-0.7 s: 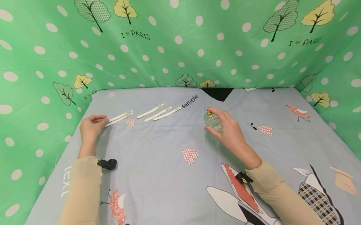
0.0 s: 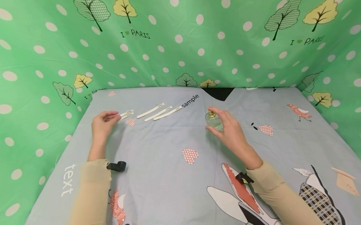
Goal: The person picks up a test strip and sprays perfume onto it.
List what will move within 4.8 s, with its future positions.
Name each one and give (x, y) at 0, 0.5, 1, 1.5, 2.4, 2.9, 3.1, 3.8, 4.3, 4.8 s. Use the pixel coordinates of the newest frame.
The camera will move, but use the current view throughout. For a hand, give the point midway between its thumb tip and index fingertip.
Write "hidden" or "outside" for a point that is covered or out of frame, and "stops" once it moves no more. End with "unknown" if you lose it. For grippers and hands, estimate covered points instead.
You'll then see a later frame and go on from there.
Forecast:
glass perfume bottle: (214, 121) (216, 120) (217, 116) (219, 119) (217, 119) (215, 117) (214, 116) (208, 113) stops
white paper test strip: (168, 114) (168, 114) (168, 114) (168, 114) (170, 112) (176, 106) (180, 104) (187, 105) (184, 104) (172, 102)
left hand: (115, 114) (128, 114) (147, 112) (155, 115) (155, 115) (159, 112) (162, 110) (171, 110) (167, 110) (155, 107)
right hand: (206, 118) (208, 116) (210, 114) (211, 117) (210, 118) (209, 115) (207, 114) (201, 110) stops

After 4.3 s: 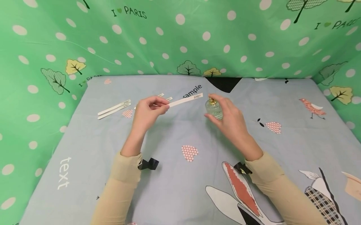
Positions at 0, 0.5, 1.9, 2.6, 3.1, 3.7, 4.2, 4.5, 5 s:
white paper test strip: (185, 100) (171, 97) (130, 88) (121, 93) (117, 97) (115, 101) stops
left hand: (165, 105) (152, 102) (113, 94) (105, 98) (100, 100) (98, 105) (94, 106) (95, 106) (104, 105)
right hand: (206, 105) (207, 107) (209, 109) (209, 110) (210, 110) (209, 111) stops

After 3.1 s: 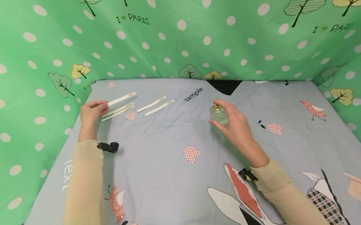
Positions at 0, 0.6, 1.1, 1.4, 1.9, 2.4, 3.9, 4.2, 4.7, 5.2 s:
white paper test strip: (121, 99) (119, 103) stops
white paper test strip: (160, 108) (160, 108) (160, 108) (160, 108) (160, 108) (160, 108) (160, 108) (160, 108) (163, 111) (171, 117)
left hand: (104, 103) (102, 107) (98, 109) (99, 108) (107, 107) (116, 107) (145, 112) (146, 113) (149, 118) (155, 120)

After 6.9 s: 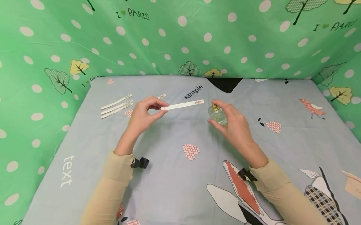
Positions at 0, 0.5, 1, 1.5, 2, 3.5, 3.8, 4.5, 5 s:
white paper test strip: (183, 105) (173, 99) (157, 92) (134, 86) (116, 86) (115, 101) stops
left hand: (164, 108) (154, 103) (138, 97) (115, 92) (99, 92) (97, 91) (107, 85) (126, 88) (135, 98)

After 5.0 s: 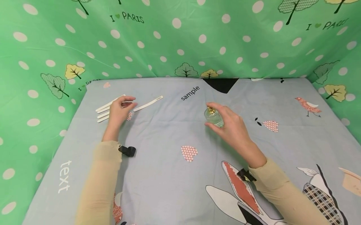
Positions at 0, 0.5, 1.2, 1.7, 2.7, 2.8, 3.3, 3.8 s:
glass perfume bottle: (213, 116) (213, 117) (213, 116) (213, 114) (202, 109) (202, 108) (206, 106) (208, 109)
white paper test strip: (148, 104) (148, 104) (153, 96) (162, 97) (174, 103) (174, 103) (165, 99) (141, 87)
left hand: (132, 100) (136, 108) (137, 98) (144, 99) (155, 104) (156, 104) (147, 100) (125, 90)
right hand: (205, 114) (206, 115) (206, 114) (205, 111) (194, 105) (194, 105) (201, 104) (203, 108)

